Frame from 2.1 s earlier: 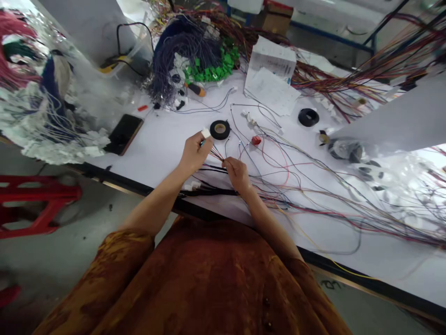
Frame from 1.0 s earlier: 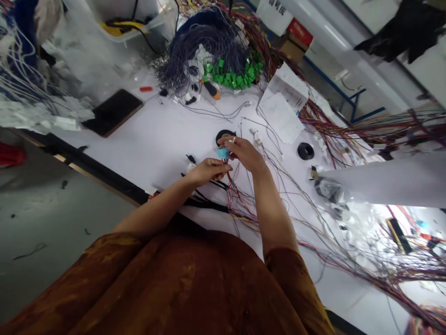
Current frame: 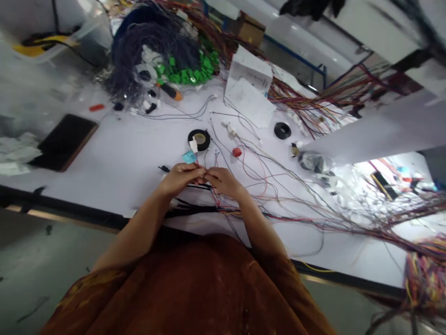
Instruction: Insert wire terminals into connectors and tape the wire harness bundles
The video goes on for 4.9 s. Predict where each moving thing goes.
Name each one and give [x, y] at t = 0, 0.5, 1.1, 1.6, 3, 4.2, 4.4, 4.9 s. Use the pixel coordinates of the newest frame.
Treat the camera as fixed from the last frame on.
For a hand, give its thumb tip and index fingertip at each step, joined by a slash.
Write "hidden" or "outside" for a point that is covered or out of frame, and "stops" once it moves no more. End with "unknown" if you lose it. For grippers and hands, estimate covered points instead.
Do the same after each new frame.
wire harness with blue and white connectors: [197, 167] [195, 166] [196, 165] [195, 164] [196, 162] [198, 166] [196, 169] [192, 174]
white connector with wires: [231, 132] [231, 132] [233, 132] [276, 102] [196, 144] [197, 146] [194, 148] [186, 154]
left hand: [206, 171]/[205, 176] [204, 169]/[203, 170] [205, 169]/[203, 170] [203, 169]/[203, 171] [203, 165]/[201, 171] [206, 171]/[205, 174] [206, 175]/[203, 178] [201, 179]/[199, 181]
right hand: [203, 177]/[205, 186] [242, 137]/[241, 138] [241, 133]/[240, 136] [279, 104]/[278, 113] [193, 152]/[199, 155] [205, 175]/[206, 183] [204, 179]/[207, 187] [203, 185]/[205, 192]

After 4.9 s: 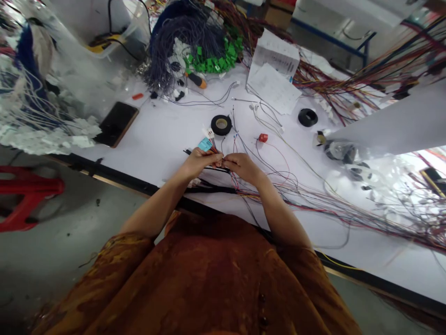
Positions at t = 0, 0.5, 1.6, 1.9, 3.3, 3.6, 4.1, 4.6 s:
wire harness with blue and white connectors: [215, 152] [210, 153] [214, 148] [215, 148] [216, 154] [223, 149] [242, 190] [217, 156]
black tape roll with tan core: [222, 124] [222, 124] [237, 159] [231, 173] [244, 159] [247, 175] [225, 169] [250, 166]
white connector with wires: [210, 133] [201, 138] [206, 130] [207, 129] [198, 134] [204, 130] [256, 200] [202, 137]
left hand: [223, 156]/[220, 159] [218, 154]/[216, 158] [222, 154]/[221, 150] [222, 152]/[218, 154] [226, 158]/[224, 156] [233, 152]/[229, 157] [237, 183]/[241, 184] [227, 163]/[226, 165]
right hand: [224, 163]/[225, 170] [228, 129]/[230, 135] [236, 149]/[231, 147] [231, 161]/[226, 157] [245, 156]/[245, 147] [241, 174]/[249, 160] [232, 160]/[232, 161] [249, 169]/[250, 162]

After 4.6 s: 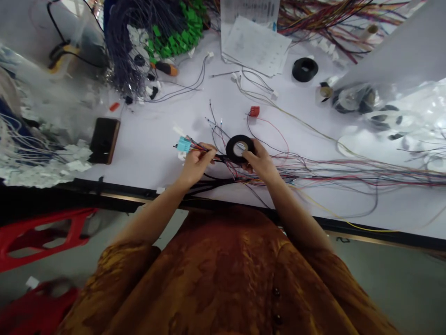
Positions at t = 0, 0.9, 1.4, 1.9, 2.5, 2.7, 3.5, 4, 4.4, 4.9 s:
wire harness with blue and white connectors: [202, 148] [223, 135] [223, 178] [214, 179] [211, 154] [213, 153] [208, 143] [199, 151] [201, 159] [201, 158]
black tape roll with tan core: [240, 149] [211, 169] [215, 150] [215, 146] [233, 166] [233, 162] [305, 143] stops
red connector with wires: [254, 112] [254, 112] [254, 112] [254, 112] [254, 112] [254, 112] [254, 112] [254, 112] [254, 112] [268, 79]
white connector with wires: [179, 132] [228, 107] [240, 196] [224, 201] [180, 143] [179, 142] hidden hidden hidden hidden
left hand: [215, 152]/[216, 154] [226, 148]/[220, 154] [227, 173]/[229, 169] [221, 169]/[223, 170] [226, 159]/[222, 158] [228, 160]/[222, 158] [226, 156]/[216, 159] [203, 150]/[207, 150] [210, 152]/[213, 151] [210, 152]/[214, 148]
right hand: [241, 152]/[241, 144] [214, 175]/[218, 157] [215, 146]/[217, 140] [219, 142]/[210, 131] [230, 168]/[229, 160] [230, 160]/[230, 159] [256, 142]/[257, 136] [220, 160]/[218, 160] [244, 132]/[242, 133] [264, 91]/[263, 98]

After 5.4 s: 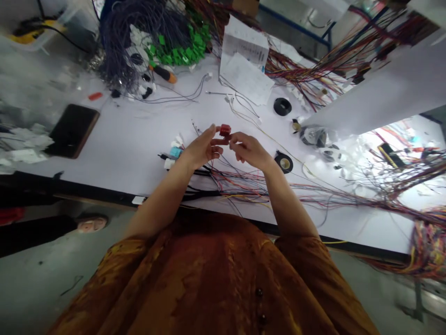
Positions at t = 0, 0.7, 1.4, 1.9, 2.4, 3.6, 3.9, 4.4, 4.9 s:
red connector with wires: [225, 130] [212, 148] [209, 154] [205, 153] [206, 149] [205, 149] [205, 150] [207, 150] [209, 151]
left hand: [219, 126]/[226, 134] [215, 139]/[214, 139] [212, 147]/[208, 153] [209, 147]/[210, 148] [207, 143]/[207, 147] [202, 144]/[207, 142] [201, 143]/[204, 142] [204, 147]/[207, 144] [207, 147]/[209, 145]
right hand: [231, 143]/[233, 147] [268, 132]/[272, 122] [237, 203]/[233, 197] [202, 198]/[200, 200] [213, 145]/[216, 150] [222, 157]/[221, 163] [219, 154]/[218, 160] stops

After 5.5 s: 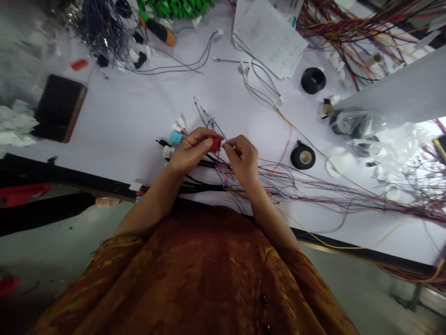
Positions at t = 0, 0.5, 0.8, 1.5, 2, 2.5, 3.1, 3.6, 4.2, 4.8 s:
red connector with wires: [216, 143] [208, 136] [208, 137] [209, 137] [209, 138] [209, 137] [210, 138] [209, 138] [207, 139] [211, 141]
left hand: [213, 141]/[217, 137] [205, 128]/[204, 130] [207, 129]/[205, 130] [207, 131]/[206, 130] [210, 133]/[206, 131] [209, 133]/[207, 130] [209, 133]/[206, 131] [207, 131]/[207, 130] [206, 128]/[209, 129] [210, 135]/[212, 133]
right hand: [225, 144]/[225, 152] [246, 177]/[242, 181] [236, 192]/[235, 192] [238, 193]/[233, 189] [238, 193]/[233, 190] [236, 197]/[232, 194] [228, 184]/[224, 181] [228, 149]/[221, 143] [223, 147]/[220, 150] [223, 145]/[221, 154]

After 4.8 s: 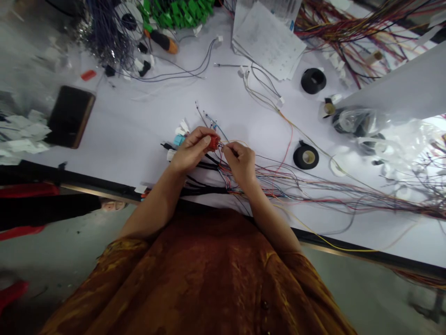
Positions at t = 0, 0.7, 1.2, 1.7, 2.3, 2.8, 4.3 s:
right hand: [225, 147]/[223, 155] [274, 170]/[269, 178] [272, 185]/[269, 183] [270, 180]/[272, 190] [278, 179]/[271, 178] [276, 190]/[277, 188] [334, 183]/[315, 197]

